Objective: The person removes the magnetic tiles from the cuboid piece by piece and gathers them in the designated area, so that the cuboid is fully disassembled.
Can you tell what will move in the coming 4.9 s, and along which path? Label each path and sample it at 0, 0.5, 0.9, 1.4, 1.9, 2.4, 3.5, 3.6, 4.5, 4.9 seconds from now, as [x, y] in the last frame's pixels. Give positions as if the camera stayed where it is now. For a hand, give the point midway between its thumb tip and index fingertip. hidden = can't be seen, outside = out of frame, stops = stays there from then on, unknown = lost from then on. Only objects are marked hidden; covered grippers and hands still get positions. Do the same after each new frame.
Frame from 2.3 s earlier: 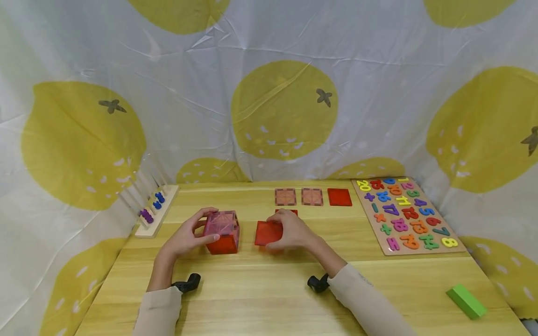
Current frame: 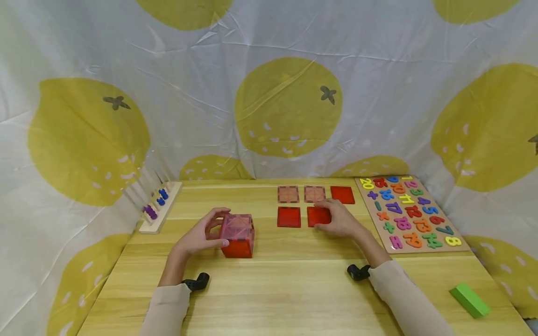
pink square magnetic tile: [236, 227] [240, 225] [244, 225] [244, 225] [244, 225] [243, 225] [244, 224] [245, 224] [308, 218] [342, 218]
right hand: [310, 216] [294, 217] [273, 221] [250, 225] [245, 225] [239, 226] [239, 227] [239, 226] [301, 218] [336, 220]

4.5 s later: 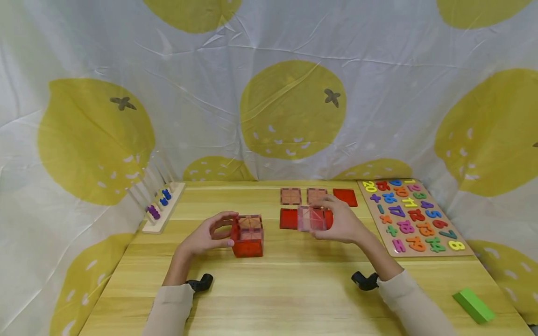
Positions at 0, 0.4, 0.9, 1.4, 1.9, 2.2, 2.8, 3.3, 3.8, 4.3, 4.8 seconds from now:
pink square magnetic tile: [312, 219] [346, 220] [354, 223] stops
right hand: [304, 220] [339, 222] [348, 224] [347, 221] [327, 217] [306, 221] [263, 235] [249, 240] stops

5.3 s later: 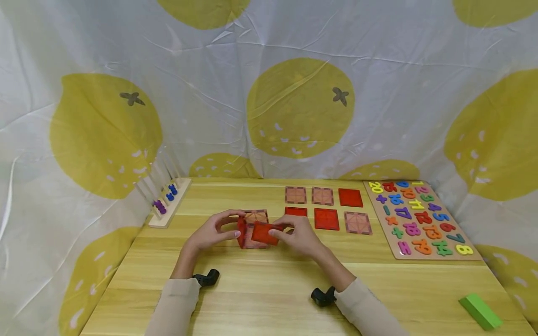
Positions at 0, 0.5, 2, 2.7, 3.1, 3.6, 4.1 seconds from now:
red square magnetic tile: [266, 233] [288, 238] [295, 247] stops
right hand: [264, 231] [286, 234] [294, 243] [289, 224] [272, 219] [254, 216] [248, 216]

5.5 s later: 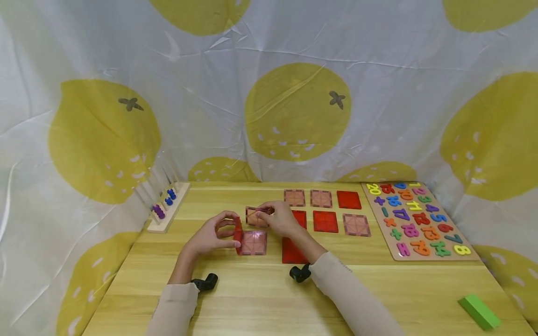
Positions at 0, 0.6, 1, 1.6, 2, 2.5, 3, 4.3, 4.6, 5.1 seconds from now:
pink square magnetic tile: [258, 217] [289, 220] [315, 236] [330, 253] stops
right hand: [250, 214] [282, 217] [307, 232] [323, 251] [325, 255] [321, 244] [303, 231] [256, 235] [252, 237] [247, 237]

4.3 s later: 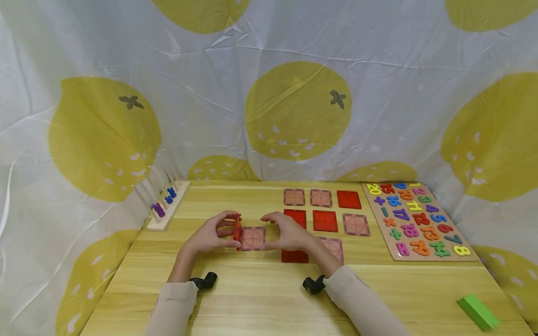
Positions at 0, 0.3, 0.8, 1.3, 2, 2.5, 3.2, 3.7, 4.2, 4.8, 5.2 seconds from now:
pink square magnetic tile: [253, 238] [253, 238] [252, 238] [253, 238] [254, 236] [273, 233] [325, 240] [351, 246] [363, 254] stops
right hand: [256, 234] [252, 236] [247, 236] [248, 238] [249, 238] [266, 235] [318, 242] [345, 247] [356, 254] [358, 250] [354, 242]

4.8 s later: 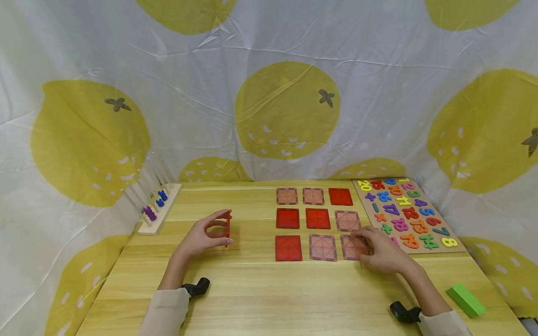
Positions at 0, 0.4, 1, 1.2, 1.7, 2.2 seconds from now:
red square magnetic tile: [228, 230] [234, 228] [263, 246] [274, 256] [293, 279] [295, 283]
left hand: [225, 227] [232, 229] [268, 248] [277, 258] [294, 284] [297, 287]
right hand: [350, 246] [346, 238] [340, 228] [337, 229] [332, 228] [331, 228]

